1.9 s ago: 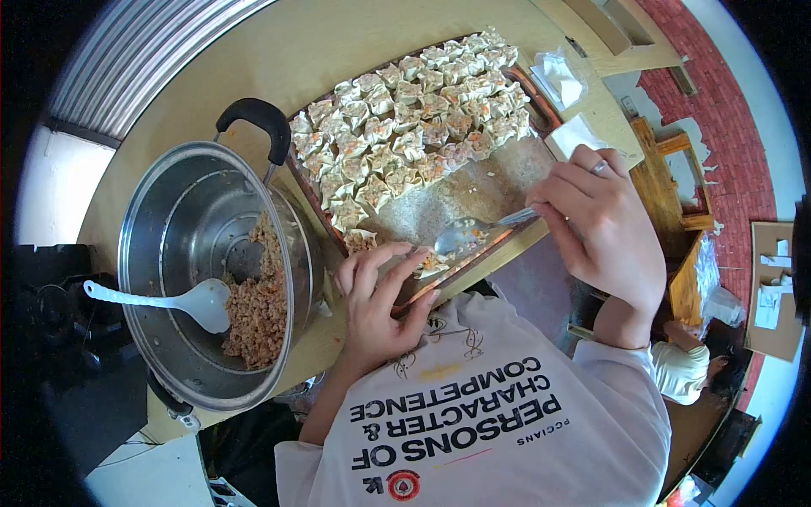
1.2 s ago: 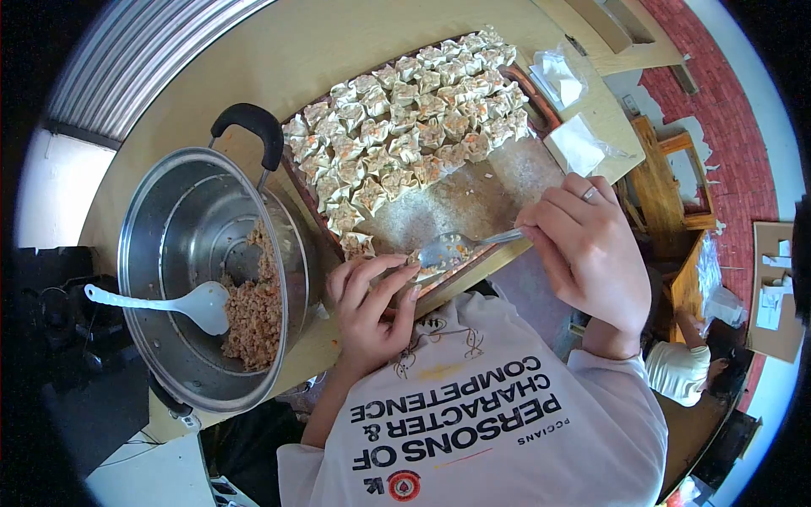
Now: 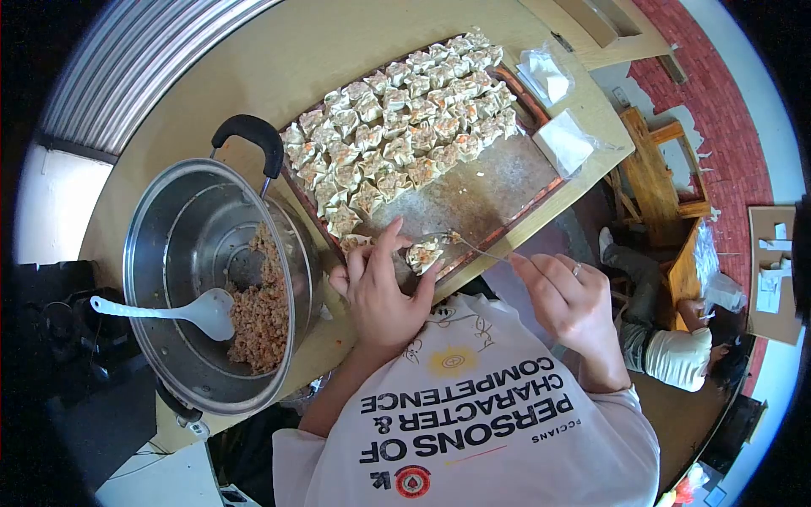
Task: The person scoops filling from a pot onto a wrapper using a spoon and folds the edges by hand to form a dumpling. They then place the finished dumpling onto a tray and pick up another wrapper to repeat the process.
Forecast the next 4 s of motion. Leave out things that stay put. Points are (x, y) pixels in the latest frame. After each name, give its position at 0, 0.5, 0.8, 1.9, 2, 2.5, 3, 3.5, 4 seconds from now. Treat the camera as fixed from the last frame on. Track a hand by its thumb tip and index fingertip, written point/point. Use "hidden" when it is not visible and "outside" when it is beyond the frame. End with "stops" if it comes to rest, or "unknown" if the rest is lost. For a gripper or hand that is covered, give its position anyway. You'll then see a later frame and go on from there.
right hand: (533, 289)/(517, 254) (530, 293)/(511, 263) (537, 283)/(522, 260) (532, 286)/(515, 268) (527, 290)/(507, 272) (540, 263)/(525, 246) (526, 248)/(524, 236) (531, 247)/(530, 236) (520, 244)/(518, 228)

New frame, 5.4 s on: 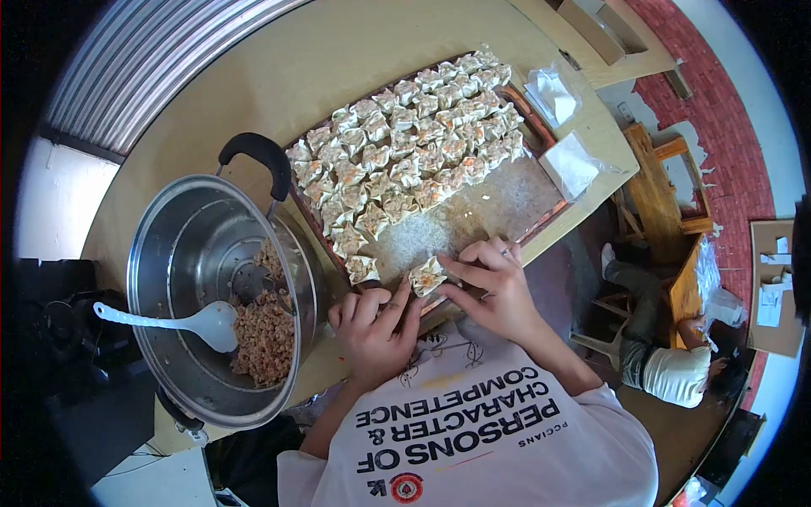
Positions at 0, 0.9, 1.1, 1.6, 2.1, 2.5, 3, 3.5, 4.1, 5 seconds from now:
dumpling: (427, 276) (425, 280) (428, 286) (428, 287) (428, 287) (428, 287) (428, 286) (424, 279) (391, 250) (386, 247)
left hand: (419, 304)/(408, 282) (415, 304)/(408, 281) (418, 309)/(406, 281) (420, 307)/(412, 281) (419, 306)/(412, 280) (415, 307)/(410, 280) (416, 309)/(408, 282) (408, 323)/(394, 294) (381, 318)/(371, 299) (384, 312)/(380, 284)
right hand: (445, 293)/(440, 262) (441, 297)/(442, 284) (450, 300)/(449, 269) (451, 286)/(427, 268) (452, 289)/(423, 269) (456, 290)/(424, 270) (445, 308)/(429, 266) (432, 296)/(422, 260) (403, 268)/(398, 229) (513, 216)/(518, 192)

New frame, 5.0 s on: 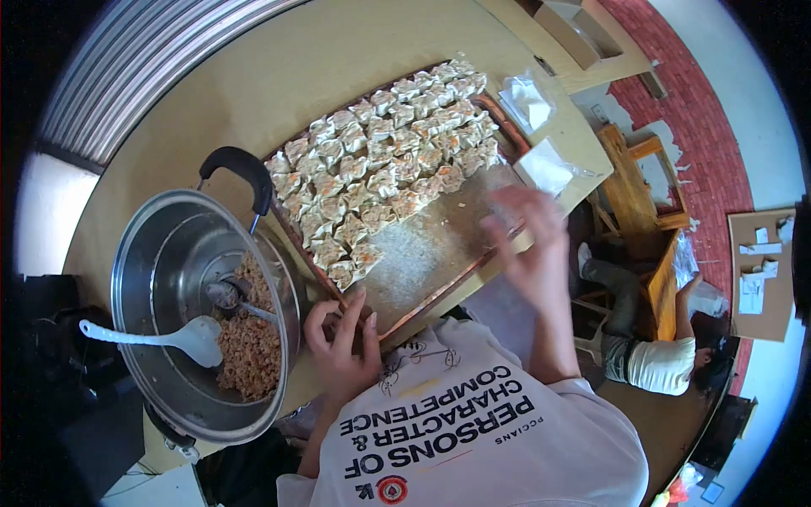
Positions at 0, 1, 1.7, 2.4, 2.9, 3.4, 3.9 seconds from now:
right hand: (489, 223)/(494, 200) (555, 185)/(578, 175) (553, 185)/(576, 174) (553, 185)/(578, 175) (568, 178)/(575, 178) (566, 175)/(569, 179) (567, 174)/(568, 177)

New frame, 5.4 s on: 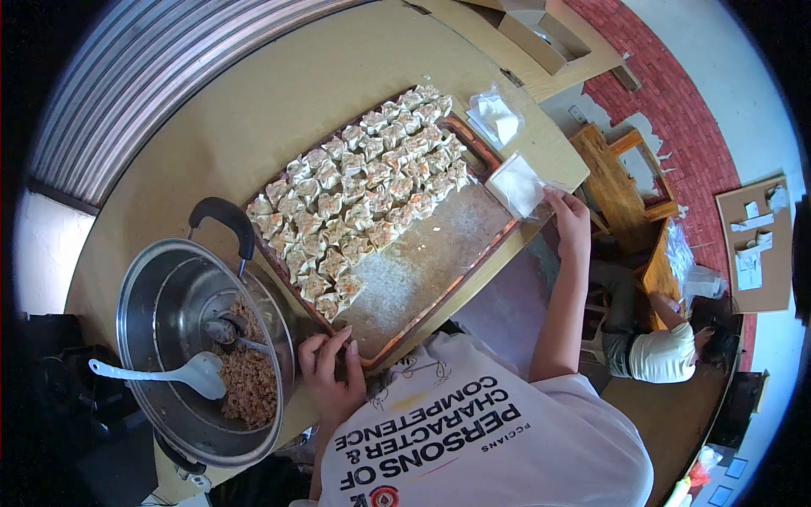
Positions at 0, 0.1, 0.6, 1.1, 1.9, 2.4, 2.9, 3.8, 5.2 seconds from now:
thin stack of square wrappers: (520, 188) (521, 188) (527, 194) (527, 194) (568, 219) (487, 230) (483, 229) (479, 235) (481, 238)
right hand: (543, 190)/(543, 196) (541, 190)/(541, 197) (540, 193)/(548, 210) (540, 199)/(542, 214) (582, 212)/(579, 226) (508, 230)/(507, 244) (498, 238)/(499, 261) (477, 236)/(462, 225) (470, 236)/(466, 227)

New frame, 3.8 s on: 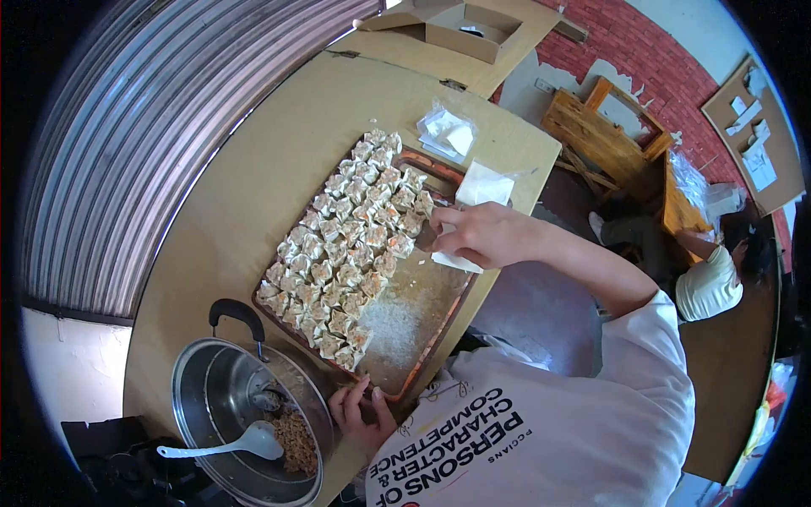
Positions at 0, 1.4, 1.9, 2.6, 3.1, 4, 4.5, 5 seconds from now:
single square wrapper: hidden hidden (437, 270) (409, 336) (407, 327) (407, 325) (408, 322) (412, 317)
left hand: (375, 393)/(364, 380) (376, 390)/(368, 378) (376, 389)/(368, 378) (375, 388)/(368, 376) (384, 389)/(375, 378) (414, 370)/(414, 357) (403, 359)/(405, 352) (409, 355)/(409, 342)
right hand: (458, 256)/(440, 251) (451, 258)/(444, 252) (464, 251)/(451, 248) (393, 325)/(379, 325) (450, 325)/(440, 305) (451, 321)/(453, 312) (446, 329)/(442, 312) (447, 323)/(437, 314)

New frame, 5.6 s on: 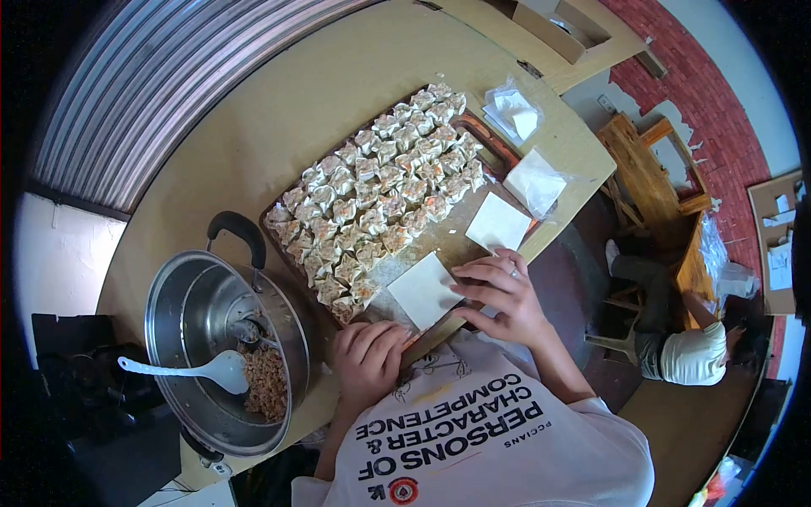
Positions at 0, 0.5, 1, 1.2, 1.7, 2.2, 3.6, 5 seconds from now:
metal spoon: (264, 340) (264, 340) (280, 347) (301, 337) hidden hidden hidden hidden
single square wrapper: (426, 290) (403, 306) (367, 331) stops
left hand: (400, 339)/(402, 329) (404, 346)/(400, 332) (400, 349)/(398, 346) (404, 351)/(396, 354) (401, 349)/(393, 339) (408, 353)/(405, 341) (419, 360)/(416, 339) unknown
right hand: (458, 311)/(455, 293) (261, 360)/(239, 349) (280, 343)/(286, 333) (292, 329)/(302, 328) (263, 344)/(270, 341) (216, 294)/(217, 288) (246, 330)/(243, 323) (240, 320)/(237, 314)

